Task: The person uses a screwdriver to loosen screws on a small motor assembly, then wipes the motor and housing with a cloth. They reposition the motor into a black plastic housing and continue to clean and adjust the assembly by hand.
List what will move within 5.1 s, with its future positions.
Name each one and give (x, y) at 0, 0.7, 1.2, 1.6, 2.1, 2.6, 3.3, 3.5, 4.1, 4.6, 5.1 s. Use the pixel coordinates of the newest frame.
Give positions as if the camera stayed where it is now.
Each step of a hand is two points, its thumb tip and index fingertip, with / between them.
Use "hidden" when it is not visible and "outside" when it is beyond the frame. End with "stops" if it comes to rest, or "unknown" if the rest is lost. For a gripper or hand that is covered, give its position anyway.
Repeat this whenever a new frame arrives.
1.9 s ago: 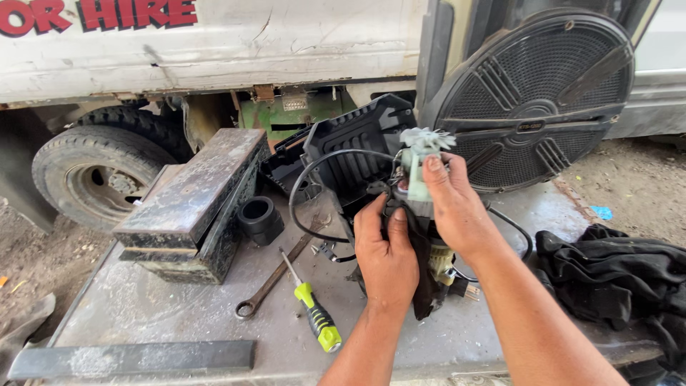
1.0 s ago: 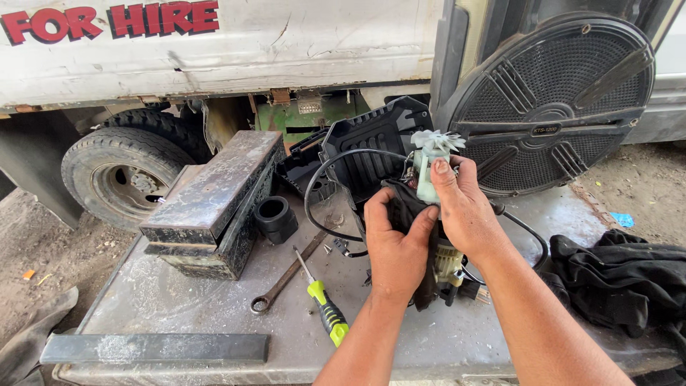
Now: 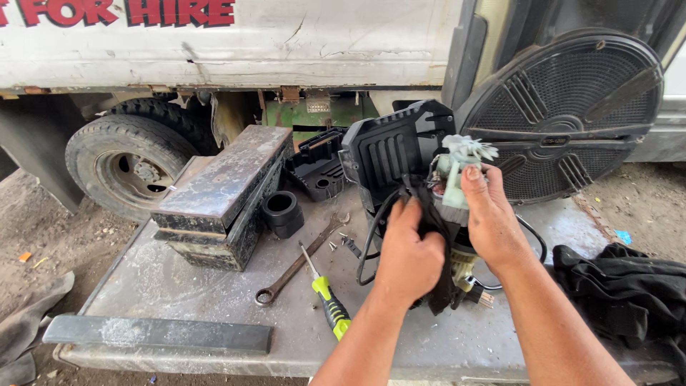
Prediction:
electric motor and pump assembly: (457, 217) (437, 232) (443, 231) (427, 221) (421, 215) (423, 227) (421, 225) (415, 224) (408, 224) stops
small black wiping cloth: (429, 220) (458, 185) (439, 173) (496, 188) (447, 218) (481, 169) (441, 195) (430, 199) (423, 214) (420, 192) (423, 228)
left hand: (430, 236)/(433, 197) (460, 146)/(471, 137) (408, 130)/(427, 106) (427, 154)/(437, 132) (417, 142)/(414, 133) (417, 136)/(412, 143) (397, 139)/(400, 146) (396, 140)/(400, 147) (387, 143)/(389, 149) stops
right hand: (477, 168)/(460, 170) (450, 209)/(457, 163) (456, 173)/(461, 152) (544, 164)/(571, 153) (437, 242)/(437, 206) (479, 174)/(479, 163) (430, 203)/(430, 194) (430, 209)/(431, 195) (427, 228)/(423, 212) (423, 202)/(422, 190) (439, 238)/(431, 221)

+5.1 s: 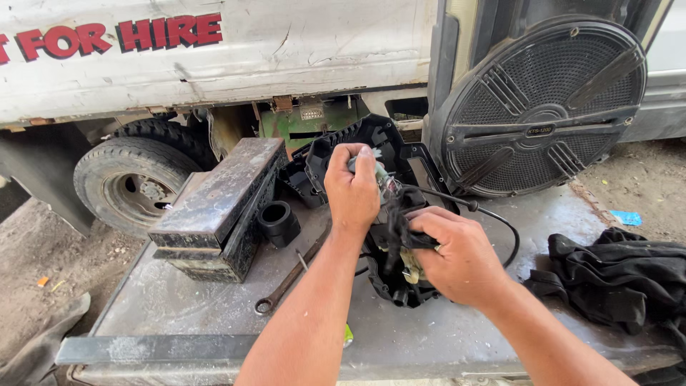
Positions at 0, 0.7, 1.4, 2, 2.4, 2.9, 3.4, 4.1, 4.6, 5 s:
electric motor and pump assembly: (393, 225) (392, 228) (398, 230) (409, 226) (410, 230) (401, 229) (410, 223) (393, 228) (394, 228) (399, 229)
small black wiping cloth: (407, 228) (407, 210) (414, 202) (552, 128) (427, 168) (410, 206) (459, 168) (401, 210) (399, 209) (404, 202)
right hand: (423, 237)/(414, 220) (398, 226)/(399, 211) (410, 220)/(410, 188) (579, 116)/(585, 113) (421, 184)/(424, 145) (402, 227)/(404, 195) (478, 157)/(478, 145) (392, 230)/(402, 190) (382, 224)/(398, 176) (383, 224)/(396, 169)

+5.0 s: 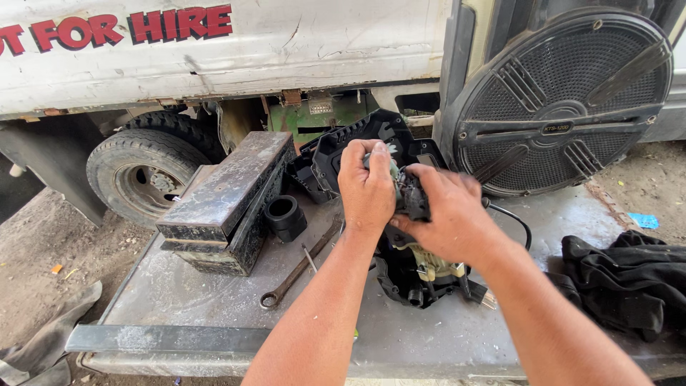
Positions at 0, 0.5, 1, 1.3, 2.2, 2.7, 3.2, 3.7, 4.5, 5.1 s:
electric motor and pump assembly: (408, 225) (417, 229) (415, 226) (414, 227) (395, 213) (387, 207) (413, 192) (418, 198) (425, 171) (411, 188)
small black wiping cloth: (414, 198) (437, 202) (428, 205) (423, 201) hidden hidden hidden hidden hidden hidden
black power cord with plug: (527, 232) (527, 232) (527, 232) (527, 232) (527, 232) (527, 232) (328, 244) (335, 229) (415, 282) (437, 306)
left hand: (378, 147)/(381, 154) (391, 147)/(393, 152) (381, 146)/(385, 153) (377, 145)/(382, 153) (348, 140)/(354, 151) (343, 143)/(349, 150) (350, 161)/(353, 155) (362, 158)/(364, 163) (378, 175)/(380, 180) (389, 221)/(385, 205)
right hand: (392, 220)/(407, 163) (417, 215)/(419, 180) (405, 218)/(421, 195) (402, 216)/(418, 193) (446, 190)/(482, 167) (388, 235)/(414, 178) (406, 214)/(427, 167) (418, 225)/(436, 175) (413, 193)/(452, 144) (408, 213)/(433, 162)

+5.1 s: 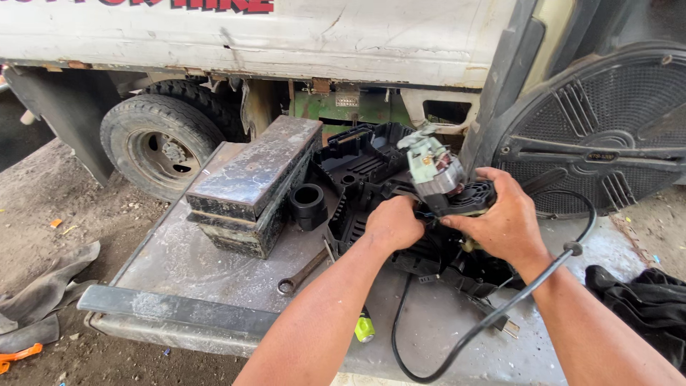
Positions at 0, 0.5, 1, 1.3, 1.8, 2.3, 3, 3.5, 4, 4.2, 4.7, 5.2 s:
electric motor and pump assembly: (452, 195) (446, 199) (446, 203) (451, 199) (448, 209) (465, 203) (479, 202) (474, 205) (456, 204) (422, 179) (458, 205) (459, 203)
black plastic housing half: (423, 244) (423, 245) (425, 244) (423, 237) (422, 245) (432, 246) (443, 245) (465, 256) (465, 256) (465, 256) (465, 256) (425, 248)
black power cord with plug: (488, 320) (488, 320) (488, 320) (488, 320) (488, 320) (488, 320) (488, 320) (488, 320) (616, 227) (437, 324) (299, 248) (395, 369)
left hand: (420, 224)/(416, 208) (412, 221)/(407, 214) (411, 203)/(412, 186) (393, 189)/(398, 174) (352, 205)/(352, 189) (411, 223)/(407, 207) (435, 194)/(427, 189) (461, 158)/(458, 154) (564, 267)/(561, 261) (506, 195)/(502, 184) (306, 179)/(297, 164) (381, 187)/(388, 166)
right hand: (446, 219)/(479, 171) (439, 226)/(471, 170) (442, 228)/(475, 168) (444, 224)/(480, 166) (442, 236)/(478, 173) (456, 229)/(508, 169) (467, 226)/(527, 167) (448, 232)/(489, 166) (446, 239)/(477, 170) (451, 239)/(480, 173) (454, 238)/(496, 173) (451, 234)/(498, 174)

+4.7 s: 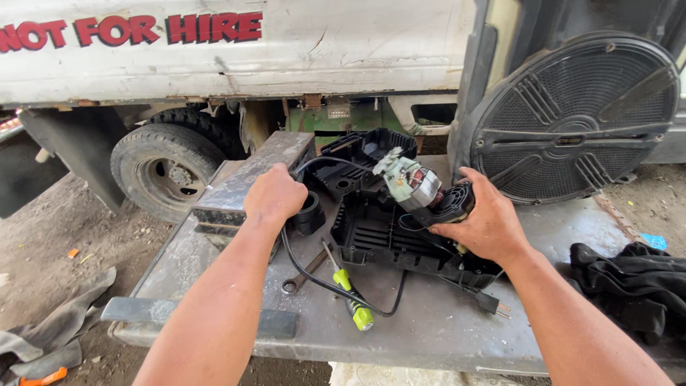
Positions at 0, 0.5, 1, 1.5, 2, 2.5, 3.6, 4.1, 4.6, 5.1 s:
electric motor and pump assembly: (434, 199) (436, 198) (445, 197) (441, 194) (427, 198) (416, 212) (422, 201) (426, 199) (448, 168) (456, 173)
black plastic housing half: (409, 238) (404, 240) (410, 235) (405, 239) (405, 237) (403, 241) (413, 238) (417, 231) (422, 227) (427, 236)
left hand: (295, 187)/(287, 175) (366, 190)/(372, 170) (358, 194)/(364, 186) (351, 212)/(356, 203) (352, 209)/(359, 203) (353, 209)/(361, 198) (358, 204)/(360, 186) (365, 212)/(357, 203) (432, 272)/(419, 248) (418, 262)/(414, 252)
right hand: (434, 230)/(465, 166) (431, 227)/(469, 168) (439, 221)/(476, 169) (437, 221)/(471, 167) (433, 223)/(455, 156) (423, 235)/(426, 163) (430, 223)/(432, 153) (433, 223)/(437, 151) (452, 200)/(468, 122) (451, 200)/(476, 137)

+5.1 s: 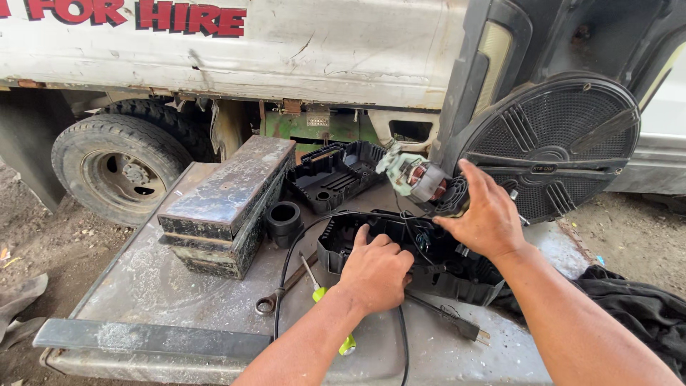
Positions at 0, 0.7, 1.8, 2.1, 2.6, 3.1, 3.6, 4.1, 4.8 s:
electric motor and pump assembly: (444, 193) (411, 231) (422, 243) (421, 238) (414, 235) (410, 242) (411, 248) (405, 245) (402, 250)
black plastic housing half: (413, 255) (405, 265) (412, 271) (412, 270) (408, 262) (406, 265) (404, 269) (400, 265) (398, 270)
black power cord with plug: (281, 284) (281, 284) (281, 284) (281, 284) (281, 284) (281, 284) (281, 284) (291, 251) (271, 305)
left hand: (402, 282)/(399, 271) (369, 230)/(364, 208) (368, 251)/(369, 210) (365, 252)/(366, 213) (361, 246)/(359, 209) (355, 243)/(361, 211) (360, 248)/(362, 209) (323, 229)/(315, 205) (302, 210)/(304, 205)
right hand: (437, 219)/(465, 158) (423, 250)/(410, 202) (458, 213)/(465, 217) (451, 206)/(462, 213) (445, 199)/(457, 211) (446, 215)/(450, 227) (446, 233)/(452, 233) (438, 228)/(443, 227) (434, 240)/(445, 226)

